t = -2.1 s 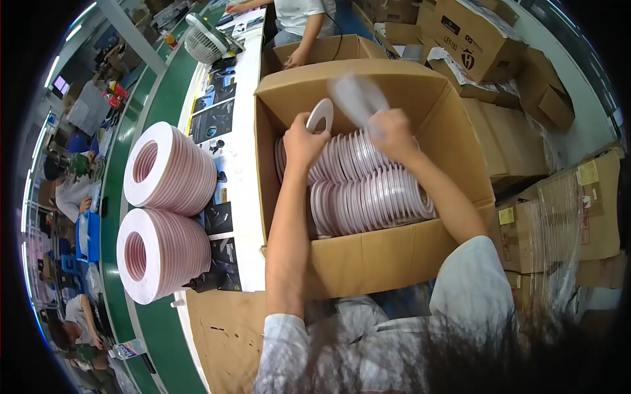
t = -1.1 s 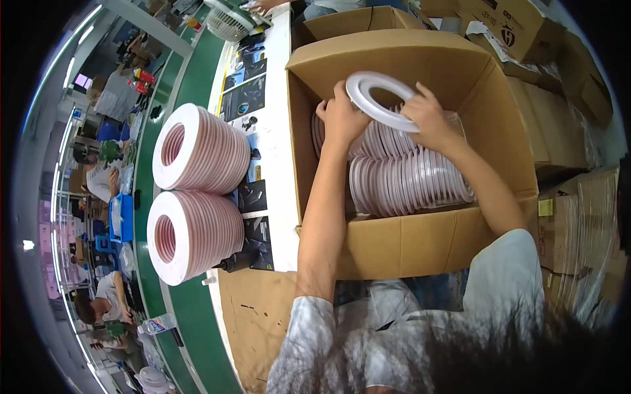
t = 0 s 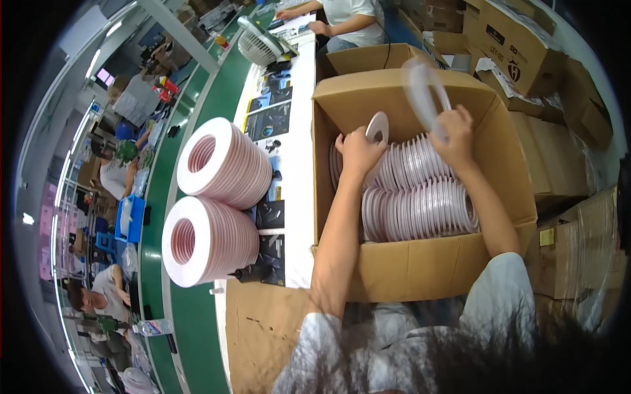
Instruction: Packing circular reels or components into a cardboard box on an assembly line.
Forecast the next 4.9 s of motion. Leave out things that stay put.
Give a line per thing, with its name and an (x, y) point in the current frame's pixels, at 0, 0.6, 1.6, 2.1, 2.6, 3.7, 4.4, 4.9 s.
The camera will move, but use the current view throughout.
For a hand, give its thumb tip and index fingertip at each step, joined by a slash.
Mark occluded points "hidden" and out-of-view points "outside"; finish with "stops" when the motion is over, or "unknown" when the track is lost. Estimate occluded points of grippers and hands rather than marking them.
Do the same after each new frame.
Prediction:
white plastic ring: (377, 132) (347, 107) (364, 111) (405, 139) (403, 125) (177, 245) stops
white plastic ring: (428, 99) (430, 148) (420, 136) (405, 142) (403, 127) (180, 247) hidden hidden
left hand: (382, 144)/(371, 136) (359, 119)/(348, 114) (375, 127)/(368, 133) (385, 122)/(391, 127) (358, 112)/(391, 117) (289, 124)/(304, 116) (357, 118)/(369, 118) (409, 181)/(403, 176)
right hand: (434, 131)/(438, 128) (433, 150)/(436, 146) (426, 140)/(431, 146) (422, 127)/(438, 103) (412, 155)/(413, 144) (215, 270)/(194, 241) (211, 207)/(191, 188) (461, 153)/(459, 160)

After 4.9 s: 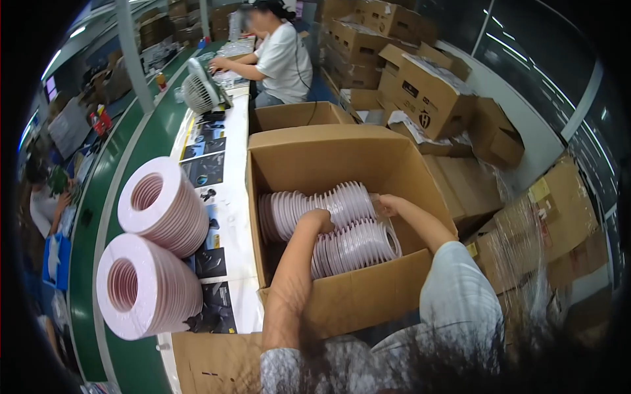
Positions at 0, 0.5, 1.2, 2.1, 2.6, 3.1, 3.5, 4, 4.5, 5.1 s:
white plastic ring: hidden (360, 203) (320, 187) (297, 186) (293, 198) (295, 206) (294, 198) (295, 197) (291, 196) (282, 208)
white plastic ring: hidden (362, 203) (324, 187) (319, 174) (319, 179) (315, 183) (339, 148) (330, 156) (322, 169) (325, 153)
left hand: (331, 227)/(324, 224) (316, 235)/(309, 232) (332, 203)/(327, 205) (283, 172)/(286, 186) (279, 171)/(277, 172) (283, 169)/(283, 178) (273, 171)/(270, 173) (272, 171)/(278, 182) (277, 177)/(277, 187) (263, 187)/(263, 196)
right hand: (373, 198)/(371, 204) (357, 190)/(356, 198) (333, 176)/(324, 183) (329, 187)/(332, 183) (335, 192)/(335, 186) (329, 202)/(329, 196) (344, 173)/(346, 171) (340, 184)/(342, 178) (339, 190)/(339, 187) (332, 186)/(333, 181)

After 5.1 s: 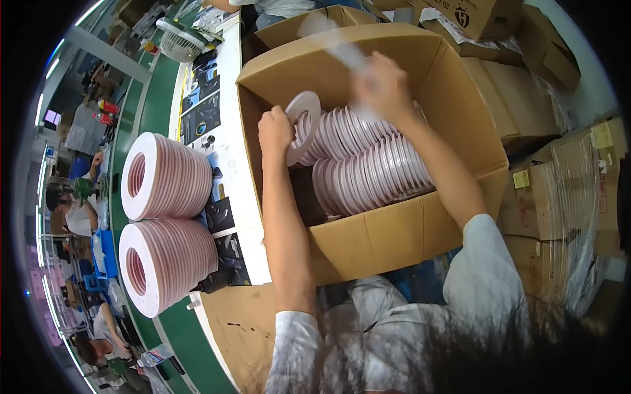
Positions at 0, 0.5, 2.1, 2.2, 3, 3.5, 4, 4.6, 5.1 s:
white plastic ring: (301, 127) (298, 123) (298, 122) (296, 117) (331, 90) (333, 92) (332, 87) (295, 74) (333, 84)
white plastic ring: (342, 57) (348, 60) (324, 83) (329, 64) (363, 114) (368, 116) (362, 117) (351, 101) (335, 88)
left hand: (273, 108)/(278, 117) (275, 105)/(282, 116) (260, 96)/(285, 111) (261, 96)/(285, 112) (318, 97)/(307, 108) (310, 95)/(304, 104) (305, 99)/(302, 101) (307, 93)/(302, 107) (259, 101)/(300, 90)
right hand: (357, 96)/(357, 90) (362, 95)/(366, 93) (354, 94)/(352, 86) (356, 88)/(354, 80) (355, 116)/(359, 117) (352, 115)/(358, 114) (351, 117)/(360, 118) (353, 112)/(359, 114) (363, 69)/(356, 64)

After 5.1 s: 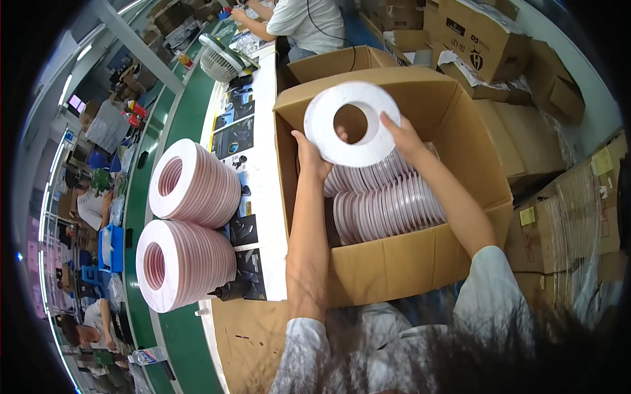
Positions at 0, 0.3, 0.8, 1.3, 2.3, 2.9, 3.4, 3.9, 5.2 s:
white plastic ring: (352, 123) (353, 137) (251, 109) (157, 183) stops
white plastic ring: (353, 126) (355, 140) (258, 110) (163, 183) hidden hidden hidden hidden hidden
white plastic ring: hidden hidden hidden hidden hidden (441, 199) (442, 198) (407, 147) (349, 131)
white plastic ring: hidden hidden hidden hidden hidden (445, 199) (446, 198) (412, 146) (402, 114)
left hand: (284, 132)/(322, 126) (300, 126)/(335, 125) (289, 140)/(321, 126) (319, 120)/(324, 118) (330, 154)/(329, 155) (352, 174)/(341, 172) (349, 175)/(343, 173) (388, 157)/(384, 154) (335, 123)/(346, 143)
right hand: (379, 110)/(373, 105) (370, 130)/(380, 99) (280, 142)/(277, 117) (191, 197)/(176, 175) (253, 114)/(249, 105) (422, 184)/(426, 199) (425, 182)/(428, 196) (415, 132)/(404, 145) (428, 101)/(414, 105)

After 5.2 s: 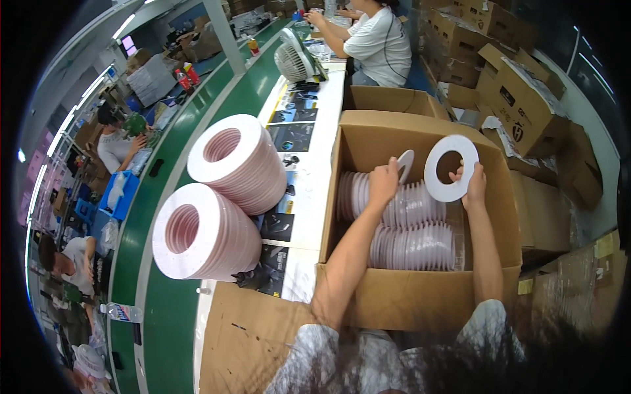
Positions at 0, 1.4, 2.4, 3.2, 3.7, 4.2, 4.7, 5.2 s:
white plastic ring: (403, 167) (392, 177) (378, 179) (380, 174) (377, 156) (401, 163) (384, 141) (421, 172)
white plastic ring: (451, 167) (468, 140) (465, 142) (438, 146) (439, 157) (419, 195) (423, 182) (423, 176)
left hand: (394, 157)/(397, 178) (387, 152)/(382, 173) (373, 149)/(370, 172) (376, 148)/(373, 170) (375, 149)/(369, 167) (402, 163)/(391, 173) (382, 152)/(385, 163) (378, 145)/(412, 165)
right hand: (475, 162)/(462, 163) (442, 172)/(446, 174) (438, 173)/(442, 170) (436, 179)/(439, 179) (436, 180)/(438, 181) (417, 197)/(423, 198) (425, 183)/(427, 186) (447, 164)/(451, 156)

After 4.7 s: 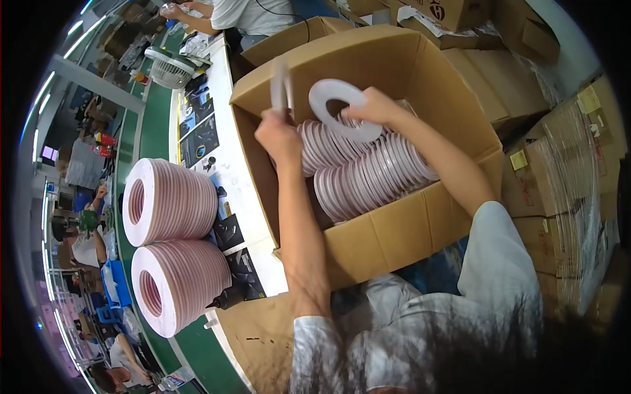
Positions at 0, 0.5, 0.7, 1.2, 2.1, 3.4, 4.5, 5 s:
white plastic ring: (282, 93) (339, 100) (315, 114) (189, 105) (139, 190) (137, 199) stops
white plastic ring: (345, 110) (340, 104) (315, 118) (187, 115) (136, 202) hidden hidden hidden
pair of white plastic rings: hidden hidden hidden hidden hidden (424, 156) (343, 111) (348, 105)
left hand: (276, 109)/(289, 116) (272, 103)/(319, 102) (260, 115)/(299, 111) (252, 113)/(288, 85) (279, 102)/(277, 89) (342, 139)/(329, 152) (368, 128)/(355, 127) (356, 113)/(351, 117)
right hand: (347, 111)/(352, 111) (362, 78)/(365, 66) (340, 135)/(328, 99) (222, 137)/(206, 110) (160, 214)/(149, 197) (407, 143)/(420, 150) (360, 90)/(349, 97) (369, 84)/(359, 90)

